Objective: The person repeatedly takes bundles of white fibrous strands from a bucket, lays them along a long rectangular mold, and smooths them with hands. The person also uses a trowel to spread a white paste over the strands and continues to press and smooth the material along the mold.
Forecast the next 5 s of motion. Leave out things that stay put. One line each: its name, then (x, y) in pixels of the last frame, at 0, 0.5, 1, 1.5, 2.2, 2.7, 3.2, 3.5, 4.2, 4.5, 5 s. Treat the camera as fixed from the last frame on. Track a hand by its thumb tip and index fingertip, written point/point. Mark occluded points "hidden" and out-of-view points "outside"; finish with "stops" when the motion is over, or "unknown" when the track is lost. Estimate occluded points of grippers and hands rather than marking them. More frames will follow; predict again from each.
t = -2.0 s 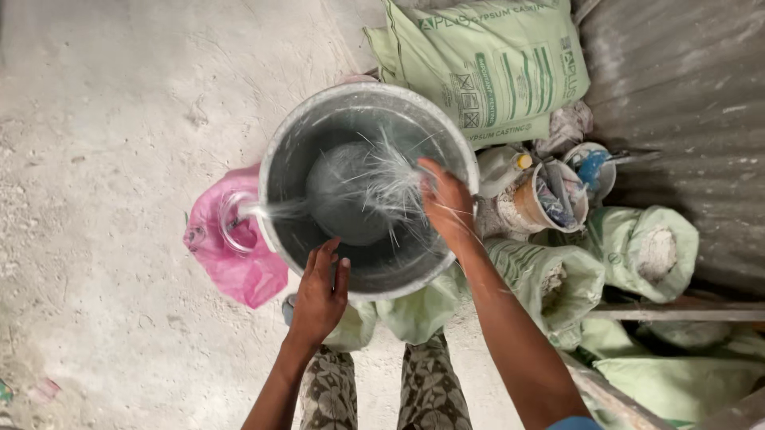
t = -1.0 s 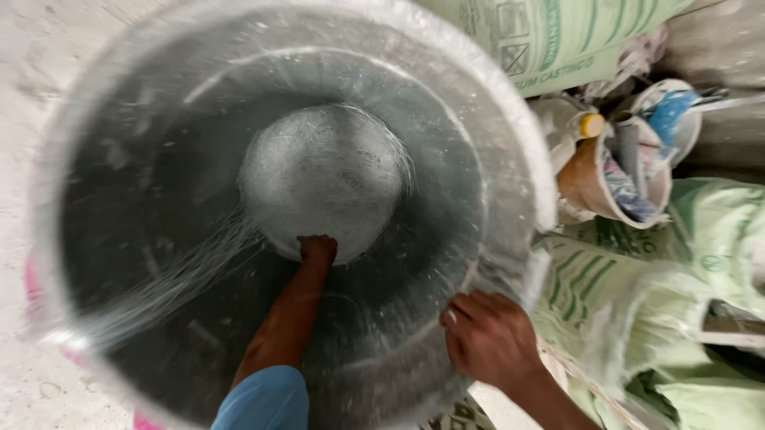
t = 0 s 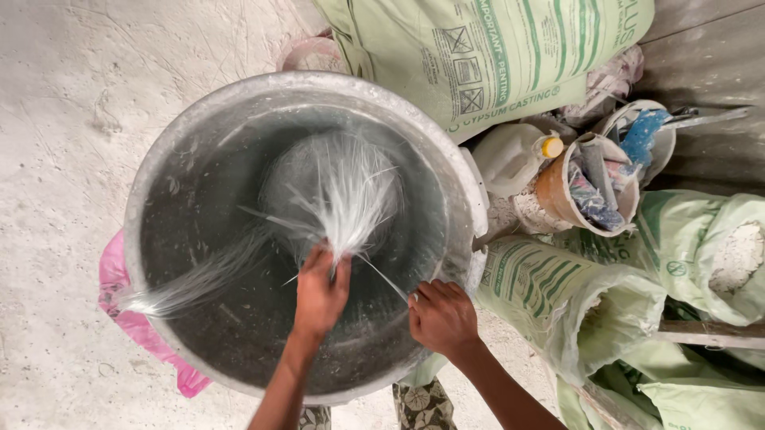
bundle of white fiber strands: (343, 205) (326, 227) (339, 212) (339, 194) (338, 199) (377, 200) (376, 293) (427, 242) hidden outside outside
left hand: (343, 256)/(345, 247) (332, 266)/(336, 252) (332, 241)/(321, 213) (339, 175)/(315, 147) (335, 212)/(339, 195) (348, 221)/(356, 204) (383, 317)/(352, 284) outside/(275, 309) (385, 294)/(352, 219) outside outside
right hand: (417, 303)/(422, 311) (416, 300)/(421, 306) (420, 302)/(423, 308) (424, 313)/(424, 319) (435, 322)/(433, 325) (378, 282)/(362, 244) (357, 272)/(362, 224) (424, 244)/(419, 228) unknown

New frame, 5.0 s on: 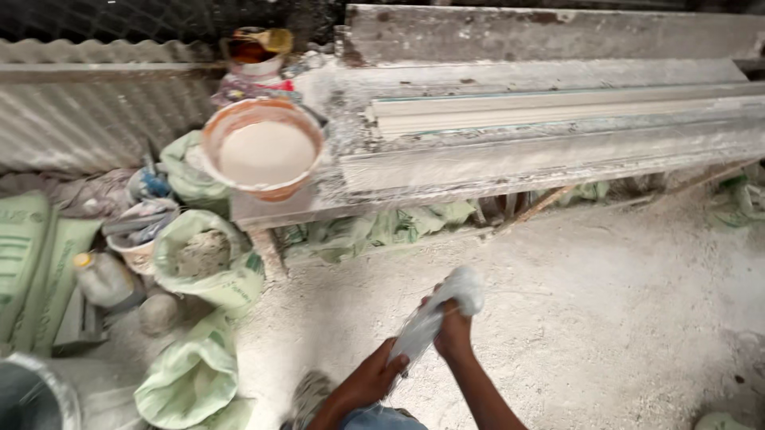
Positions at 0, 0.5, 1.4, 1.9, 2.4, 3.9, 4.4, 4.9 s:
bundle of white fiber strands: (440, 308) (519, 120) (547, 72) (505, 85) (516, 97) (589, 49) (592, 63) (589, 87)
left hand: (403, 356)/(405, 346) (405, 149)/(408, 149) (392, 107)/(390, 114) (435, 116)/(438, 121) (411, 114)/(402, 111) (476, 112)/(471, 117) (511, 114)/(509, 123) (534, 116)/(534, 119)
right hand: (440, 294)/(441, 284) (529, 112)/(539, 106) (561, 46)/(551, 47) (509, 73)/(502, 70) (520, 79)/(512, 79) (596, 38)/(582, 39) (598, 53)/(587, 50) (595, 77)/(581, 77)

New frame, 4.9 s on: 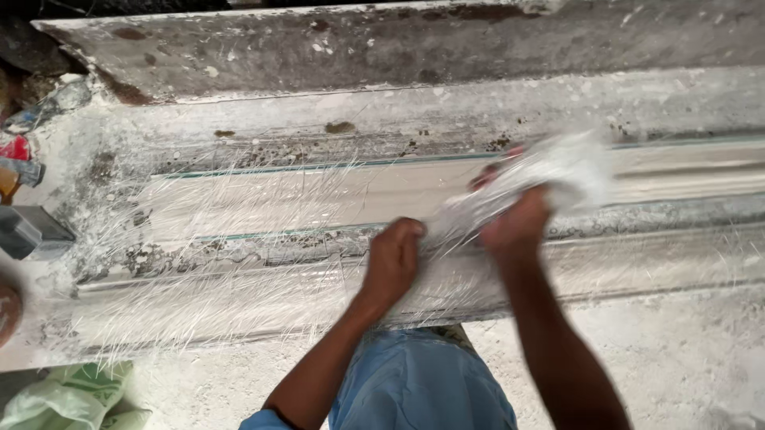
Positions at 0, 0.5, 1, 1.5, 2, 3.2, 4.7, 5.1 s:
bundle of white fiber strands: (538, 179) (544, 190) (621, 166) (709, 135) outside outside outside outside
left hand: (410, 230)/(416, 229) (448, 237)/(446, 229) (504, 214)/(491, 201) (513, 205)/(508, 191) (486, 191)/(458, 190) (554, 199)/(543, 195) (605, 185)/(594, 190) (532, 199)/(520, 202)
right hand: (550, 165)/(523, 158) (547, 179)/(532, 168) (649, 145)/(625, 128) (742, 115)/(710, 92) outside outside outside outside

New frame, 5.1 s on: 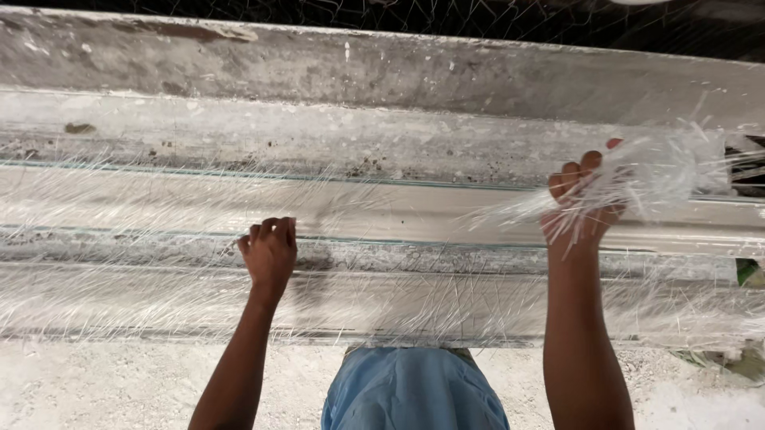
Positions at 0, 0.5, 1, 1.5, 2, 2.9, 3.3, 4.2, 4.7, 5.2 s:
bundle of white fiber strands: (622, 182) (563, 187) (552, 216) (764, 175) outside (761, 197) outside outside outside outside
left hand: (291, 223)/(287, 225) (388, 240)/(393, 240) (460, 247)/(456, 234) (440, 230)/(413, 213) (530, 234)/(522, 241) (554, 245)/(556, 250) (503, 219)/(493, 221) (592, 214)/(577, 221) (719, 249)/(701, 243) (556, 222)/(550, 223)
right hand: (619, 178)/(612, 145) (561, 170)/(541, 150) (587, 203)/(573, 180) (750, 172)/(731, 155) outside (754, 182)/(729, 173) outside outside outside outside

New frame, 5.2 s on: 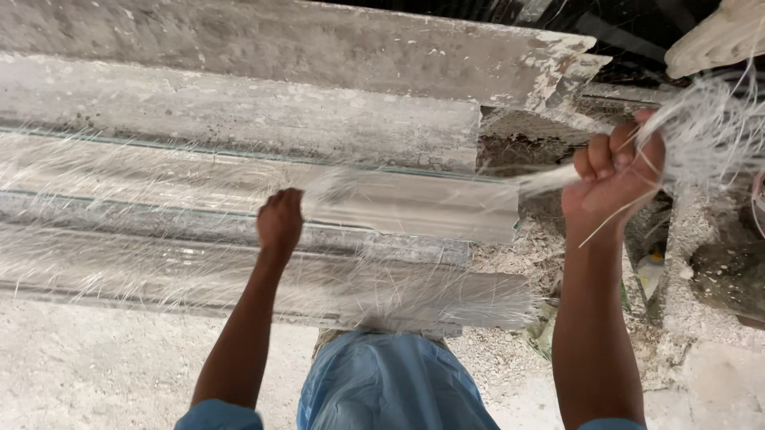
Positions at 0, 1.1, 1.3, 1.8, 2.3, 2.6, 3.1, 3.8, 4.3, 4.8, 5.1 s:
bundle of white fiber strands: (663, 141) (565, 187) (680, 169) (569, 205) outside (677, 258) outside (549, 219) hidden hidden hidden
left hand: (300, 191)/(301, 193) (431, 227)/(428, 211) (416, 219)/(422, 224) (479, 232)/(474, 215) (469, 219)/(465, 218) (476, 218)/(470, 200) (490, 201)/(486, 199) (482, 225)/(479, 201) (388, 205)/(386, 184) (267, 228)/(247, 210) (210, 296)/(191, 284)
right hand: (653, 129)/(636, 125) (560, 172)/(540, 166) (665, 158)/(641, 151) (573, 199)/(554, 183) outside (700, 242)/(679, 227) outside (589, 208)/(559, 220) (696, 142)/(667, 139) (374, 189)/(377, 178) (307, 126)/(305, 125)

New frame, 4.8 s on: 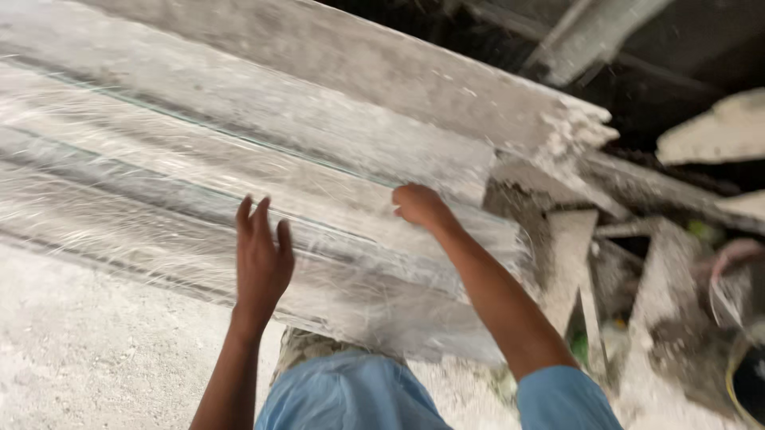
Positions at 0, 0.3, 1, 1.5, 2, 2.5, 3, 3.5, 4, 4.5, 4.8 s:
left hand: (282, 222)/(265, 200) (204, 278)/(187, 262) (196, 244)/(203, 230) (340, 226)/(343, 215) (215, 146)/(221, 143) (190, 152)/(198, 115) (128, 227)/(127, 200) outside outside outside outside
right hand: (383, 206)/(387, 195) (343, 134)/(340, 132) (396, 244)/(414, 225) (391, 246)/(404, 229) (365, 212)/(367, 204) (343, 201)/(343, 194) (163, 184)/(140, 189) outside outside outside outside

